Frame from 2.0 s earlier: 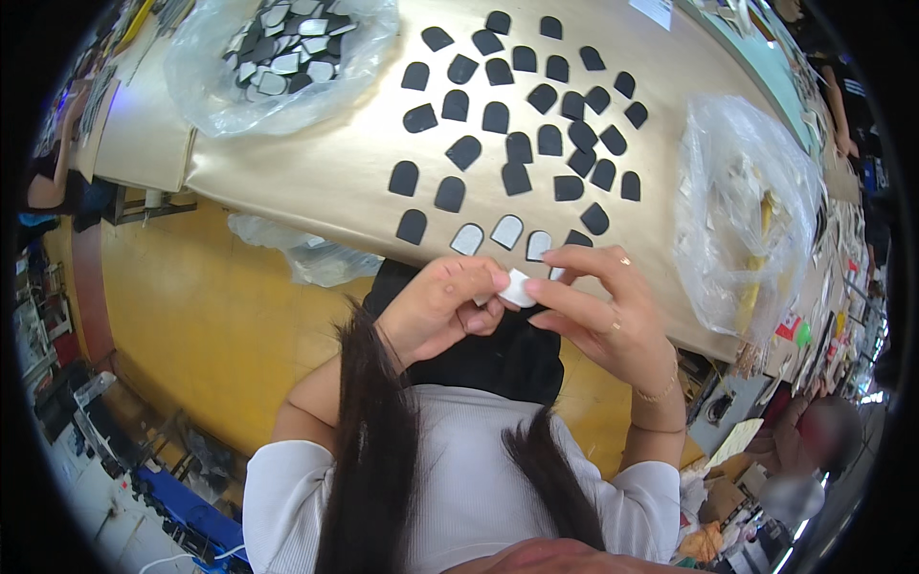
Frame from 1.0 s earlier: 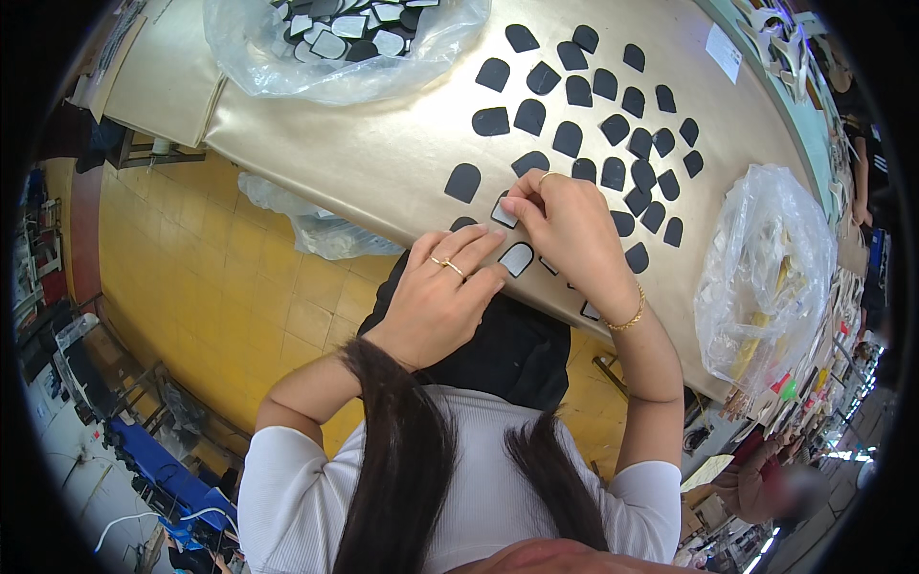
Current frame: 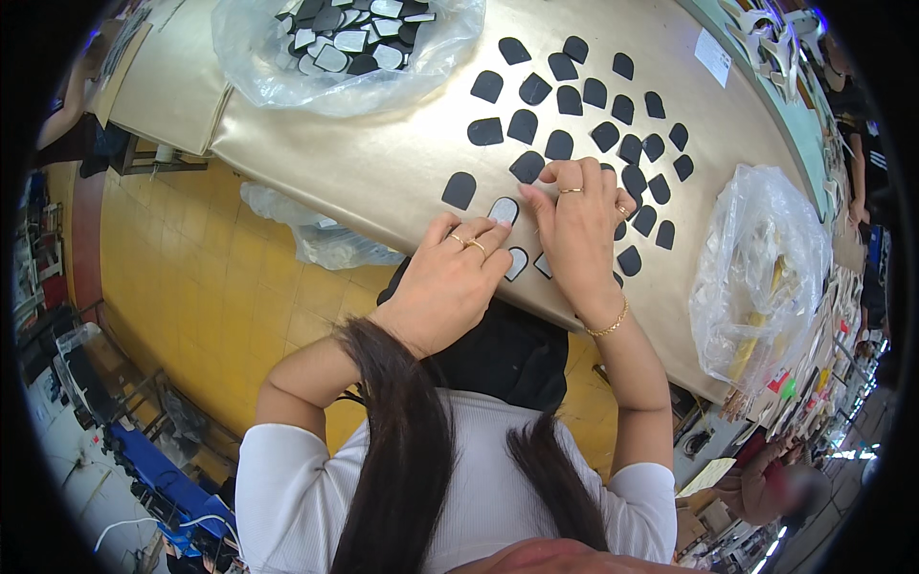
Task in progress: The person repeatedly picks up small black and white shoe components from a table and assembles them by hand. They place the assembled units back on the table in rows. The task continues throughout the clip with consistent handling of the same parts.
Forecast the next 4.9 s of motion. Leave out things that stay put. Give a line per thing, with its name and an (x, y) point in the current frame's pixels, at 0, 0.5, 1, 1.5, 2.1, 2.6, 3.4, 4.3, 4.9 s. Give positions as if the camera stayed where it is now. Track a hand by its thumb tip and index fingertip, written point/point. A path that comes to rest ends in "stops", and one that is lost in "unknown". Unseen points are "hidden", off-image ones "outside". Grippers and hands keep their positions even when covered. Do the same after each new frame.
small stack of white arch pieces: hidden (494, 215) (522, 251) (490, 256) (465, 304) (471, 298) hidden (478, 262) (463, 251)
white arch-shaped piece: hidden hidden hidden (538, 251) (457, 244) (456, 241) (463, 239) stops
left hand: (490, 272)/(500, 257) (491, 230)/(493, 193) (504, 258)/(519, 237) (472, 249)/(488, 244) (454, 313)/(456, 303) (458, 308)/(460, 297) (458, 312)/(459, 303) (466, 269)/(463, 258) (451, 258)/(449, 245)
right hand: (517, 200)/(535, 184) (534, 238)/(543, 219) (530, 266)/(535, 246) (537, 254)/(545, 232) (462, 236)/(480, 232) (462, 238)/(472, 234) (480, 240)/(482, 234) (465, 181)/(476, 178) (488, 201)/(495, 183)

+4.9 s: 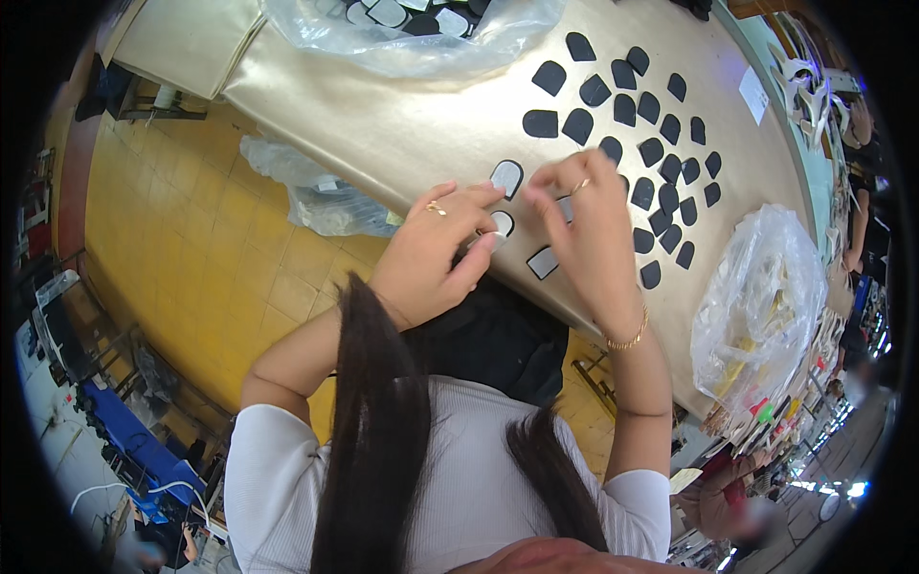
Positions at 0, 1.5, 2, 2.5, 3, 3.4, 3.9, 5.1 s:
small stack of white arch pieces: (497, 241) (515, 265) hidden hidden hidden hidden hidden hidden
left hand: (482, 246)/(484, 233) (493, 271)/(503, 261) (543, 251)/(550, 237) (555, 240)/(560, 219) (548, 244)/(555, 224) (544, 238)/(553, 226) (545, 241)/(556, 228) (567, 189)/(573, 173)
right hand: (529, 194)/(540, 177) (588, 166)/(591, 161) (576, 162)/(582, 163) (585, 161)/(594, 158) (577, 178)/(581, 164) (578, 172)/(587, 165) (596, 161)/(603, 161) (606, 113)/(604, 97)

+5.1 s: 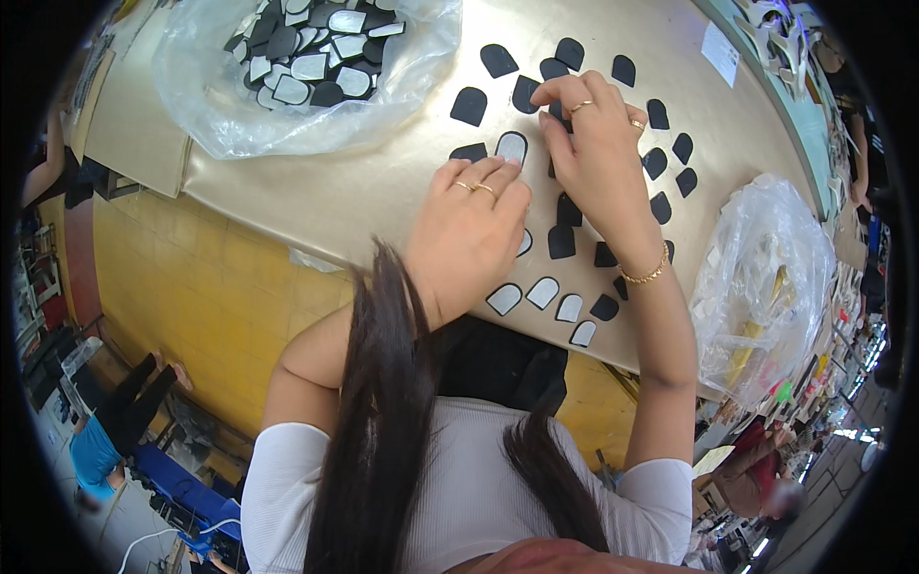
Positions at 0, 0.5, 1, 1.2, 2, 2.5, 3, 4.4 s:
small stack of white arch pieces: hidden (532, 217) (552, 291) (549, 304) (526, 284) hidden hidden (582, 266)
white arch-shaped piece: hidden hidden hidden hidden (608, 262) (556, 229) (554, 227) (568, 239)
left hand: (515, 212)/(517, 195) (513, 216)/(528, 187) (526, 280)/(552, 269) (529, 289)/(555, 285) (523, 277)/(522, 274) (538, 311)/(541, 302) (544, 303)/(545, 291) (557, 297)/(580, 255)
right hand: (545, 118)/(538, 102) (539, 227)/(546, 195) (559, 296)/(566, 285) (553, 310)/(567, 302) (606, 272)/(620, 257) (562, 224)/(559, 205) (558, 217)/(563, 195) (577, 285)/(584, 275)

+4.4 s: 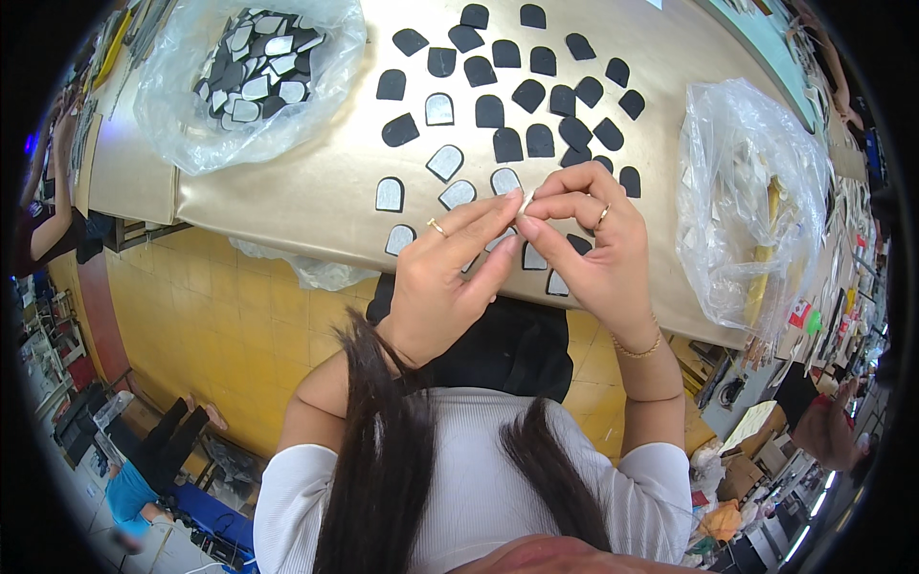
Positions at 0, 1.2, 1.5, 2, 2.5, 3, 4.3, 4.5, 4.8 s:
small stack of white arch pieces: (524, 205) (519, 219) (518, 220) (531, 231) (521, 215) (514, 210) (489, 199) (500, 206) (549, 255)
thin translucent backing paper: hidden hidden hidden (539, 255) (537, 258) (541, 217) (585, 277) (740, 300) hidden
left hand: (509, 244)/(517, 193) (510, 244)/(519, 205) (499, 224)/(513, 204) (517, 245)/(522, 218) (507, 254)/(528, 231) (511, 242)/(533, 210) (469, 194)/(480, 197) (475, 196)/(486, 204) (531, 232)/(539, 250)
right hand: (525, 227)/(529, 214) (524, 242)/(527, 222) (526, 243)/(533, 233) (554, 253)/(547, 248) (553, 257)/(557, 247) (530, 242)/(540, 232) (596, 288)/(606, 288) (719, 272)/(727, 277) (710, 277)/(726, 262)

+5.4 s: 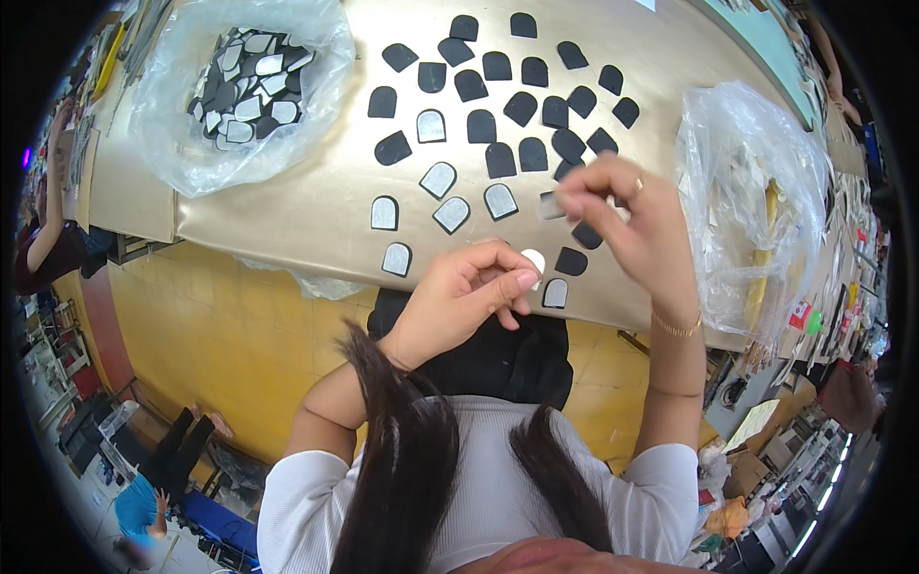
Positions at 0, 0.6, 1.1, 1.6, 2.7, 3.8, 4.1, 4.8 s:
small stack of white arch pieces: (531, 264) (529, 251) (530, 244) hidden hidden hidden hidden hidden
white arch-shaped piece: (553, 205) (501, 165) (501, 165) (501, 156) stops
left hand: (529, 269)/(536, 272) (513, 255)/(514, 243) (510, 256)/(511, 242) (507, 244)/(514, 227) (510, 220)/(495, 163) (520, 224)/(493, 160) (527, 216)/(511, 161) (533, 233)/(524, 172)
right hand: (561, 209)/(559, 200) (504, 159)/(510, 155) (500, 151)/(505, 154) (501, 128)/(510, 98) (489, 118)/(489, 103) (482, 122)/(491, 121) (489, 123)/(499, 82) (501, 135)/(489, 120)

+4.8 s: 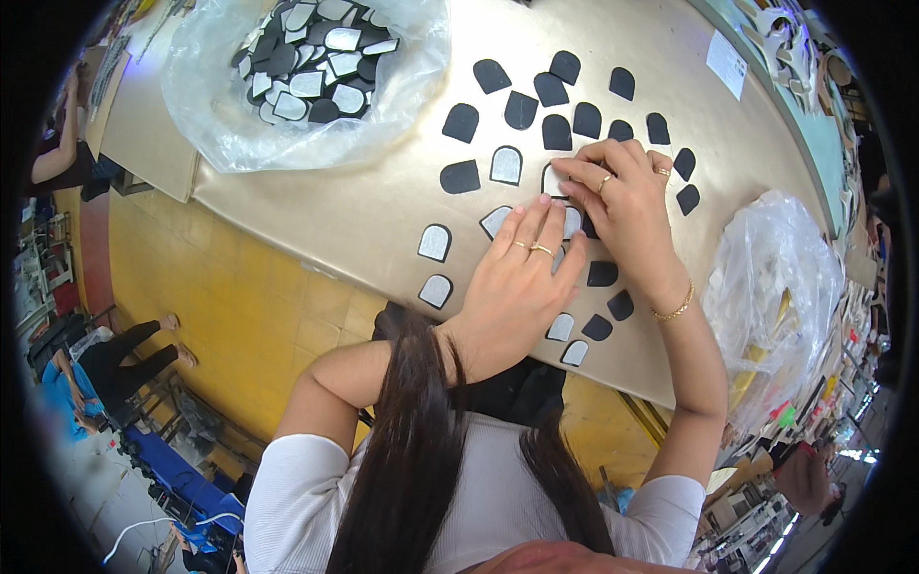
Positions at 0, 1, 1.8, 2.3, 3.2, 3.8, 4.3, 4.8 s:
left hand: (570, 290)/(580, 232) (566, 274)/(579, 232) (569, 271)/(577, 233) (580, 252)/(583, 214) (573, 225)/(586, 181) (576, 227)/(590, 182) (565, 225)/(585, 182) (567, 218)/(576, 179)
right hand: (567, 187)/(561, 170) (562, 179)/(580, 171) (580, 179)/(580, 173) (564, 129)/(568, 124) (565, 110)/(571, 99) (566, 132)/(566, 128) (552, 126)/(572, 117) (562, 134)/(555, 125)

